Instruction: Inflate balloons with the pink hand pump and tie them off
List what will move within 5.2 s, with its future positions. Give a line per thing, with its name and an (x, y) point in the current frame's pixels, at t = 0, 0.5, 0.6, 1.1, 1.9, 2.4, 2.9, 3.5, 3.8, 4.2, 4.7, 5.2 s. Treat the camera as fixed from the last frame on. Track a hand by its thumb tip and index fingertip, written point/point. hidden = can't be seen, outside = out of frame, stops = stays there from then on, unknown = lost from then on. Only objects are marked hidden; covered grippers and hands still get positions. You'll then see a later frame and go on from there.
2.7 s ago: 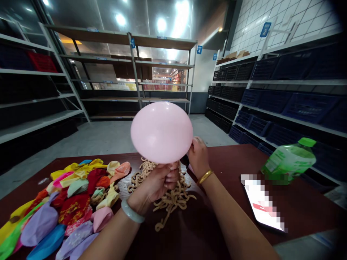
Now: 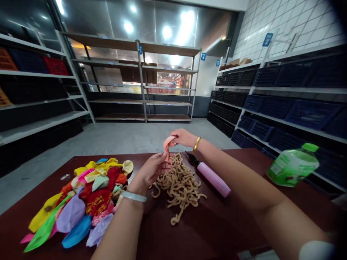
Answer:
peach balloon: (169, 143) (157, 150) (153, 150) (155, 151) (164, 152) (163, 152) (153, 153) (109, 136) (129, 140) (137, 144) (98, 142) (149, 145)
pink hand pump: (210, 177) (215, 180) (213, 172) (201, 183) (203, 178) (204, 179) (191, 170) (190, 169) (190, 170) (187, 172) (188, 178) (196, 171)
left hand: (169, 154)/(173, 156) (157, 148)/(159, 146) (153, 148)/(156, 146) (153, 148)/(157, 147) (174, 151)/(177, 154) (174, 151)/(175, 153) (165, 149)/(165, 151) (130, 143)/(132, 145) (150, 146)/(150, 148) (158, 149)/(157, 153) (126, 145)/(125, 148) (176, 155)/(177, 160)
right hand: (173, 142)/(172, 144) (203, 176)/(207, 170) (203, 169)/(206, 166) (190, 182)/(187, 180) (192, 180)/(191, 175) (192, 182)/(187, 175) (187, 183)/(184, 166) (192, 179)/(189, 165) (190, 178)/(188, 166) (185, 182)/(184, 167) (188, 190)/(183, 176) (189, 180)/(191, 172)

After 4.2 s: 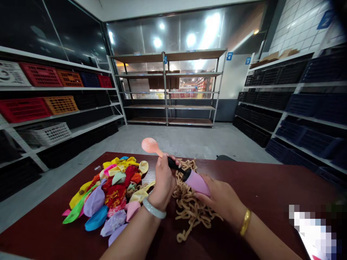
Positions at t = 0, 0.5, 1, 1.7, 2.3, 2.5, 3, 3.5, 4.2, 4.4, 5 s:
peach balloon: (150, 146) (117, 141) (160, 148) (147, 141) (139, 145) (140, 145) (165, 148) (149, 150) (140, 152) (156, 147) (134, 153)
pink hand pump: (196, 183) (196, 191) (206, 185) (215, 177) (214, 179) (215, 178) (211, 180) (216, 179) stops
left hand: (168, 153)/(168, 157) (139, 146)/(138, 148) (186, 162)/(187, 167) (171, 146)/(169, 151) (168, 148)/(166, 152) (163, 148)/(161, 152) (190, 158)/(190, 162) (176, 154)/(176, 158) (163, 147)/(162, 152) (186, 158)/(187, 163) (164, 148)/(162, 153)
right hand: (197, 193)/(197, 175) (199, 204)/(194, 186) (201, 191)/(205, 183) (208, 182)/(214, 178) (206, 183)/(213, 177) (207, 182)/(214, 177) (204, 184)/(210, 179) (209, 183)/(217, 179) stops

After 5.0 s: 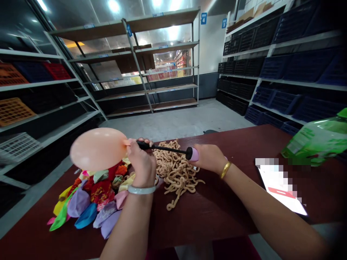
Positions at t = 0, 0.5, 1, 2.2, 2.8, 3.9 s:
peach balloon: (99, 149) (126, 147) (126, 147) (110, 140) (130, 144) (102, 138)
left hand: (135, 137)/(135, 142) (159, 140)/(162, 145) (160, 142)/(162, 146) (155, 140)/(157, 144) (171, 144)/(172, 148) (149, 138)/(150, 143)

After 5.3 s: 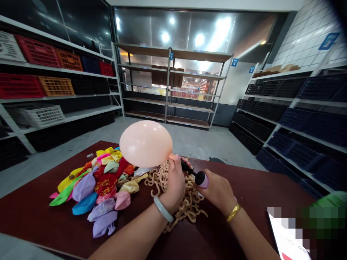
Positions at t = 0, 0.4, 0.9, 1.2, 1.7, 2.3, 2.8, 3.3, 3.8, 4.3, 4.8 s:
peach balloon: (146, 144) (136, 140) (143, 145) (146, 142) (133, 146) (147, 152) (147, 139) (143, 133) (172, 122) (184, 137) (179, 136)
pink hand pump: (203, 181) (202, 180) (203, 181) (202, 180) (206, 181) (202, 181) (203, 182) (220, 175) (222, 180) (232, 196) (232, 196)
short tan string: hidden hidden hidden hidden hidden hidden hidden hidden hidden (195, 183) (200, 166)
left hand: (180, 156)/(182, 160) (172, 152)/(174, 156) (177, 155)/(180, 160) (184, 159)/(186, 164) (163, 148)/(166, 152) (181, 159)/(186, 162) (176, 155)/(181, 160) (170, 148)/(169, 153) (174, 151)/(173, 156) (184, 152)/(182, 156) (180, 151)/(178, 153)
right hand: (197, 183)/(202, 177) (195, 183)/(200, 177) (197, 184)/(202, 180) (196, 184)/(201, 179) (199, 184)/(205, 180) (195, 184)/(194, 166) (195, 184)/(194, 170) (213, 176)/(216, 168) (212, 181)/(216, 171) (194, 185)/(194, 183) (204, 163)/(202, 164)

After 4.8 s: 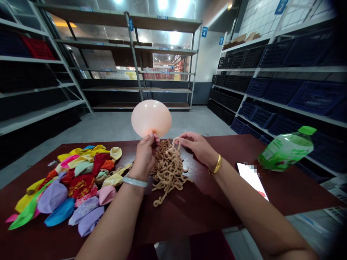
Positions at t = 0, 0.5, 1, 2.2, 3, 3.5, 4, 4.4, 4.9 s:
peach balloon: (151, 119) (137, 112) (149, 108) (130, 100) (147, 110) (154, 120) (153, 122) (134, 101) (143, 106)
short tan string: (176, 143) (162, 128) (154, 138) (150, 139) (152, 138) (149, 137) (145, 138) (143, 136) (141, 137)
left hand: (155, 134)/(155, 137) (148, 131)/(149, 136) (157, 135)/(154, 138) (152, 135)/(148, 139) (151, 134)/(151, 135) (155, 138)/(153, 141) (152, 138)/(148, 141) (145, 130)/(144, 137) (147, 134)/(143, 138)
right hand: (179, 139)/(178, 141) (163, 124)/(164, 126) (153, 135)/(153, 137) (152, 137)/(153, 142) (148, 129)/(153, 133) (148, 128)/(154, 130) (134, 121)/(139, 130) (147, 139)/(142, 138) unknown

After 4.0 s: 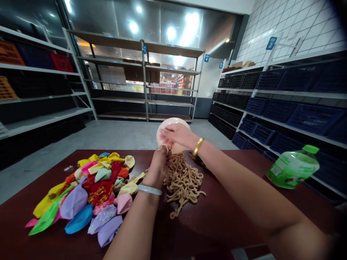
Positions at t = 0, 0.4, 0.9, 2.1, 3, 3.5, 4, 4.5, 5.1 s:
peach balloon: (173, 134) (161, 115) (166, 119) (183, 132) (181, 135) (179, 131) (186, 132) (180, 130) (187, 132)
short tan string: (166, 147) (163, 146) (162, 146) (183, 157) (184, 153) (186, 151) stops
left hand: (172, 148)/(167, 151) (168, 140)/(166, 147) (167, 143)/(164, 147) (185, 153)/(185, 155) (184, 151)/(185, 156) (187, 151)/(188, 156) (184, 149)/(186, 155) (187, 151)/(189, 154) (188, 150)/(190, 153)
right hand: (160, 132)/(162, 140) (166, 149)/(160, 148) unknown

